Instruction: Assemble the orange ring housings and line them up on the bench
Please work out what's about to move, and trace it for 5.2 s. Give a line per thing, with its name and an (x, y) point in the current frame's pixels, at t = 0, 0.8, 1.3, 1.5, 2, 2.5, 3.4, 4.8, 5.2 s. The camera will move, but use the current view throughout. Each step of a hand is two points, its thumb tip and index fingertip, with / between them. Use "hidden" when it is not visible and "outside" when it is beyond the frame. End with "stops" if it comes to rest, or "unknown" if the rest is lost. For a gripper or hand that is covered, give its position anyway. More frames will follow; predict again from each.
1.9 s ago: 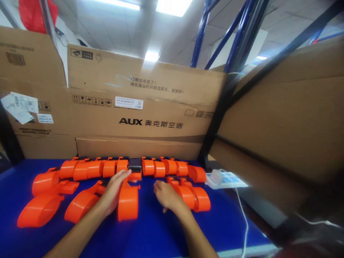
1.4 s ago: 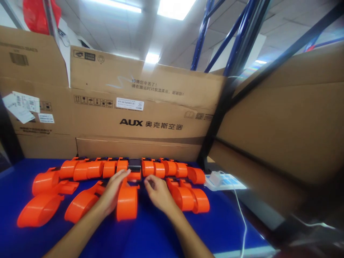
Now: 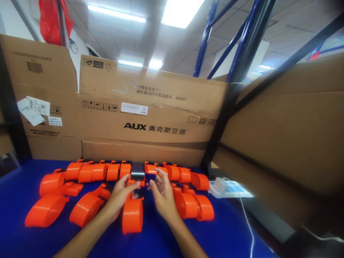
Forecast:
orange ring housing: (133, 210) (133, 213) (134, 214) (134, 212) (133, 219) (131, 219) (126, 204) (147, 201) (145, 199)
dark plastic clip: (151, 176) (146, 184) (146, 185) (145, 184) (143, 182) (142, 184) (128, 170) (140, 181) (148, 184)
left hand: (141, 182)/(139, 176) (141, 183)/(140, 178) (142, 183)/(139, 178) (141, 182)/(139, 178) (144, 186)/(143, 175) (145, 187)/(146, 179) (129, 170)/(139, 170) (140, 183)/(137, 172) (137, 182)/(136, 167)
right hand: (151, 180)/(154, 170) (147, 186)/(150, 191) (146, 186)/(150, 193) (145, 187)/(147, 192) (151, 182)/(148, 172) (145, 182)/(147, 180) (147, 191)/(147, 193) (147, 185)/(146, 176) (145, 190)/(147, 173)

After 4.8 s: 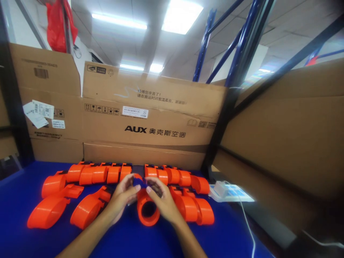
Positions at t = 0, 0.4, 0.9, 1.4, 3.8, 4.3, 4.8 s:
orange ring housing: (147, 204) (145, 202) (131, 186) (130, 186) (69, 213) (63, 210) (63, 210)
orange ring housing: (51, 210) (51, 210) (51, 210) (51, 210) hidden (50, 204) (80, 208)
dark plastic clip: (140, 183) (148, 187) hidden hidden hidden hidden hidden
left hand: (140, 185)/(137, 174) (137, 185)/(136, 169) (138, 187)/(136, 178) (137, 186)/(134, 177) (86, 192)/(87, 190) (52, 206)/(57, 197) unknown
right hand: (147, 188)/(146, 178) (145, 193)/(147, 176) (140, 203)/(142, 180) (140, 203)/(142, 180) (163, 183)/(150, 185) (163, 183)/(150, 185) (152, 185)/(145, 179)

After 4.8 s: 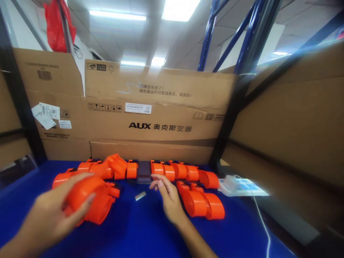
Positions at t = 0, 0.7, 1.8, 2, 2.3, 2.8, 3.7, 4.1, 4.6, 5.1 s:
orange ring housing: (92, 204) (144, 212) (133, 209) (134, 212) (134, 213) (135, 214) (137, 212) (138, 216) (129, 208) (121, 200)
small metal blade: (140, 196) hidden (151, 179) (153, 176) (152, 178) (152, 178) (149, 176) (142, 179) (135, 173) (129, 167)
right hand: (159, 181)/(152, 175) (157, 178)/(151, 185) (157, 177)/(156, 182) (157, 176)/(156, 179) (155, 177)/(154, 180) (156, 178)/(155, 181) (158, 177)/(155, 176) (150, 184)/(147, 182) (147, 189)/(143, 186) (136, 191)/(133, 190)

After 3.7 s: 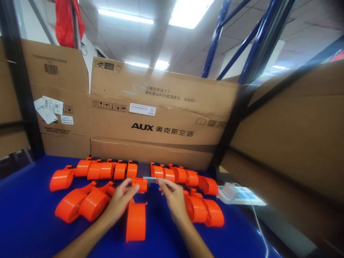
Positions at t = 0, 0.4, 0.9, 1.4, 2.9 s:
orange ring housing: (137, 215) (137, 219) (128, 210) (121, 201) (135, 212)
small metal blade: (150, 178) (143, 181) (136, 174) (130, 168) (137, 177)
dark plastic clip: hidden hidden hidden (133, 187) (145, 178)
right hand: (159, 180)/(156, 179) (151, 187)/(147, 184) (147, 191)/(143, 188) (135, 193)/(132, 191) (149, 181)/(146, 174)

